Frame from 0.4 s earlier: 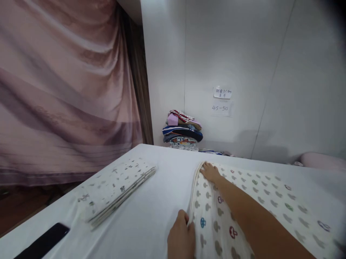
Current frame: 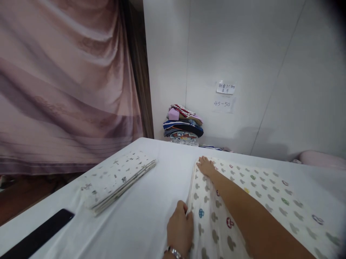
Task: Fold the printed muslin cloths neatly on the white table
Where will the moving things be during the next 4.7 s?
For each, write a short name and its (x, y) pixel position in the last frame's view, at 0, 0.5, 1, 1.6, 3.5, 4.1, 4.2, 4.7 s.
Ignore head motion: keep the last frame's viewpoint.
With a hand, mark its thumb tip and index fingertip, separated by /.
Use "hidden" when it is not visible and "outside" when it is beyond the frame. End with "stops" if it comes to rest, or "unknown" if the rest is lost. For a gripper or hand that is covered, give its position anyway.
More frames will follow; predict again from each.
mushroom-print muslin cloth: (230, 214) (232, 210) (240, 207) (240, 204) (276, 253) outside outside outside
left hand: (188, 214)/(187, 213) (188, 212)/(187, 212) (188, 207)/(186, 208) (188, 205)/(186, 203) outside/(178, 239) outside outside outside
right hand: (198, 163)/(199, 158) (199, 164)/(201, 159) (214, 165)/(216, 160) (257, 175)/(259, 170) outside unknown

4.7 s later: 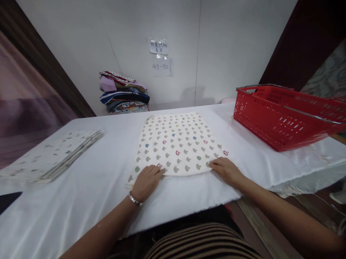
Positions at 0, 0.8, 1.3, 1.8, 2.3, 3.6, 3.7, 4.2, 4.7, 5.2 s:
mushroom-print muslin cloth: (176, 141) (177, 140) (176, 140) (177, 140) (176, 140) (183, 147) (183, 146) (184, 147) (182, 146) (179, 140)
left hand: (161, 173)/(165, 171) (159, 173)/(164, 170) (164, 165)/(169, 163) (167, 170)/(170, 167) (165, 177)/(169, 175) (180, 190)/(186, 184) (182, 191)/(186, 184) (183, 196)/(189, 189) (176, 148)/(172, 139) (167, 133)/(163, 128)
right hand: (214, 167)/(208, 166) (215, 166)/(209, 164) (212, 163)/(208, 164) (209, 166)/(207, 167) (212, 170)/(206, 168) (237, 164)/(229, 162) (239, 164)/(231, 161) (242, 162)/(235, 164) (186, 147)/(185, 139) (181, 140)/(180, 133)

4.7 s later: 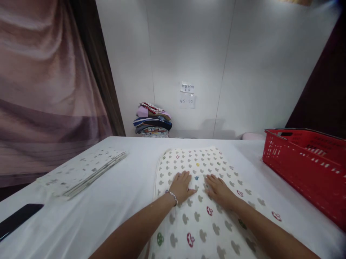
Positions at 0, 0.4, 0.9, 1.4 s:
mushroom-print muslin cloth: (202, 189) (199, 178) (196, 178) (196, 180)
left hand: (195, 190)/(191, 176) (185, 167)/(182, 160) (175, 157)/(171, 152) (175, 156)/(171, 152)
right hand: (207, 191)/(206, 180) (201, 179)/(200, 170) (189, 168)/(191, 161) (191, 153)/(193, 149)

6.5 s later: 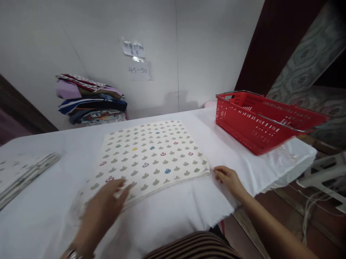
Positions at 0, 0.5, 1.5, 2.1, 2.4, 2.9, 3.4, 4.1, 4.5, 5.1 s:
left hand: (130, 190)/(126, 186) (208, 171)/(205, 171) (208, 172)/(209, 173) (208, 173)/(209, 173) (205, 175)/(208, 174) (184, 179)/(193, 175) (199, 180)/(199, 179) (194, 174)/(199, 175) (198, 174)/(198, 176) (201, 180)/(200, 177)
right hand: (216, 172)/(213, 171) (210, 174)/(212, 178) (213, 174)/(213, 177) (213, 170)/(212, 177) (211, 171)/(212, 177) (212, 173)/(216, 178) (215, 174)/(212, 171) (212, 174)/(207, 173) (212, 174)/(208, 174) (216, 177)/(210, 171)

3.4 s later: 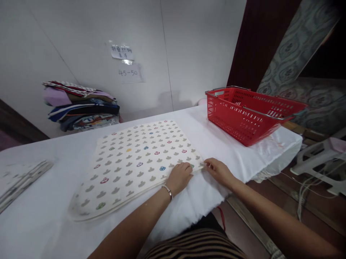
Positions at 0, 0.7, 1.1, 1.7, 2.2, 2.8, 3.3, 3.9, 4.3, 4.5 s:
left hand: (191, 174)/(191, 174) (186, 169)/(192, 170) (190, 169)/(191, 171) (193, 174)/(193, 171) (191, 168)/(193, 168) stops
right hand: (206, 167)/(204, 165) (204, 167)/(199, 167) (204, 168)/(200, 167) (207, 170)/(201, 165) (202, 168)/(202, 171) (205, 169)/(202, 170) (201, 171)/(199, 171) (203, 170)/(199, 170) stops

